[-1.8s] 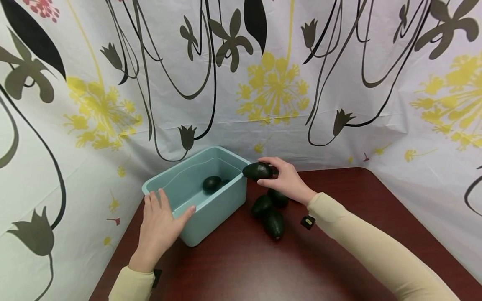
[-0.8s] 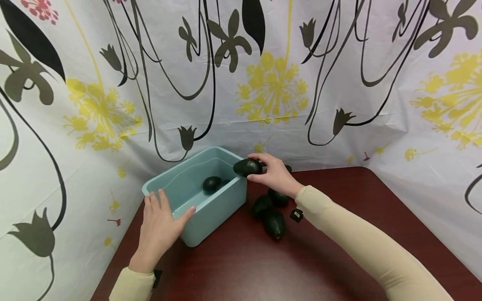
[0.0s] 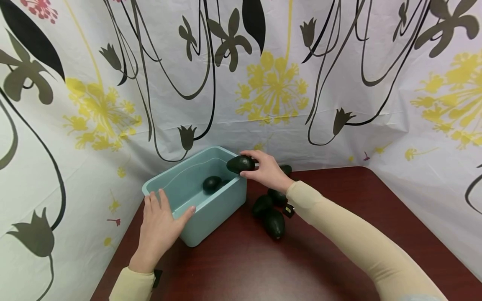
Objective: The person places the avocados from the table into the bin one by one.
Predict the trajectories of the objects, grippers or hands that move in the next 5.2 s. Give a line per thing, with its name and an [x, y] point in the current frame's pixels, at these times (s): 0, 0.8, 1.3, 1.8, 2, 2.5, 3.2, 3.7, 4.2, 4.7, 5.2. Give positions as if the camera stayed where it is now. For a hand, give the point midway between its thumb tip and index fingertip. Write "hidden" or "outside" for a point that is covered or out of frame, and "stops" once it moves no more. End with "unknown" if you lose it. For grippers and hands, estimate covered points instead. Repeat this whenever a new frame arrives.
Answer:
dark green avocado: [241, 165] [231, 165] [227, 168] [225, 170] [225, 170] [178, 209] stops
right hand: [245, 164] [234, 164] [229, 168] [227, 169] [228, 169] [228, 169] [235, 169] [245, 174] [255, 187] [265, 202] [273, 213]

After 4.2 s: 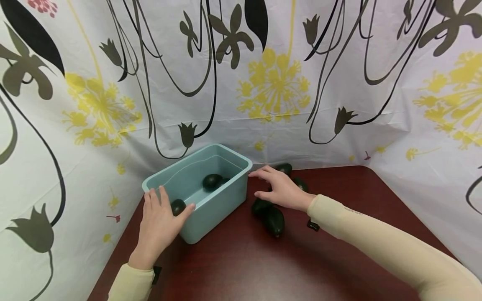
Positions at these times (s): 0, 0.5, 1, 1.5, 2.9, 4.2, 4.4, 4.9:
dark green avocado: [274, 222] [274, 222] [274, 222] [274, 222] [271, 225] [270, 221] [270, 218] [267, 213]
right hand: [256, 186] [266, 201] [273, 212] [276, 219] [271, 224] [269, 222] [268, 218] [266, 213]

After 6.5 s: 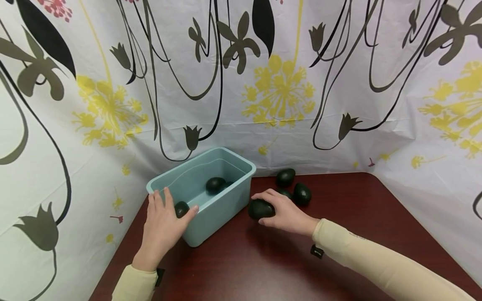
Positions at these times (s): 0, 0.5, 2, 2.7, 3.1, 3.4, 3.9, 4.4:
dark green avocado: [261, 210] [256, 202] [245, 188] [238, 184] [232, 181] [229, 180] [223, 178] [221, 179]
right hand: [260, 210] [254, 203] [242, 187] [235, 183] [229, 180] [227, 178] [221, 176] [219, 178]

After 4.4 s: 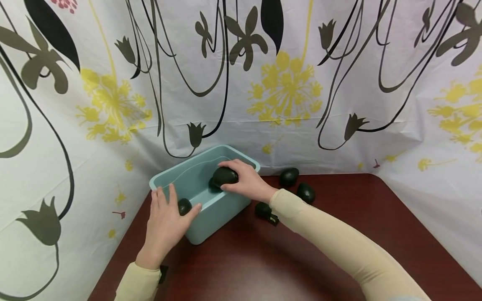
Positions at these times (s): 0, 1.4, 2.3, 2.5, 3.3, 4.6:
dark green avocado: [225, 177] hidden [209, 199] stops
right hand: [223, 176] [225, 176] [233, 180] [237, 182] [259, 185] [293, 196]

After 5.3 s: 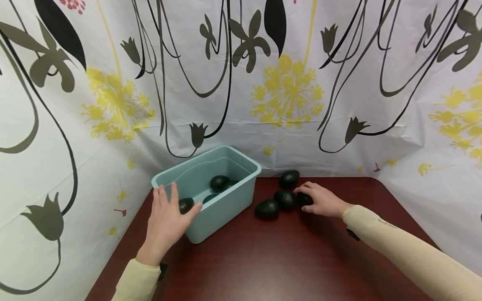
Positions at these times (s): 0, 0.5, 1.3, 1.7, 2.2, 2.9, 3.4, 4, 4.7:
dark green avocado: [304, 199] [310, 199] [312, 200] [311, 201] [306, 204] [304, 214] [299, 215] [294, 207] [291, 198]
right hand: [303, 201] [309, 200] [313, 200] [313, 201] [308, 204] [307, 214] [300, 214] [295, 207] [291, 196]

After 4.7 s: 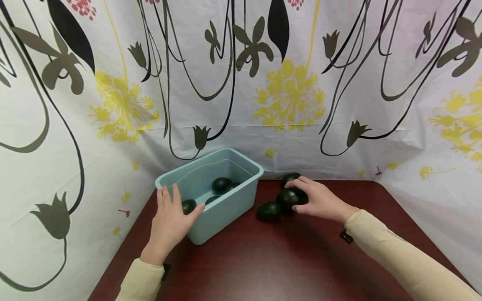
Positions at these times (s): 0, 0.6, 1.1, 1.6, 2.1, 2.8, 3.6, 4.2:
dark green avocado: [294, 198] [287, 190] [278, 185] [270, 183] [262, 183] [254, 185] [246, 184] [238, 182]
right hand: [293, 198] [287, 190] [277, 185] [269, 183] [262, 183] [253, 184] [244, 184] [236, 182]

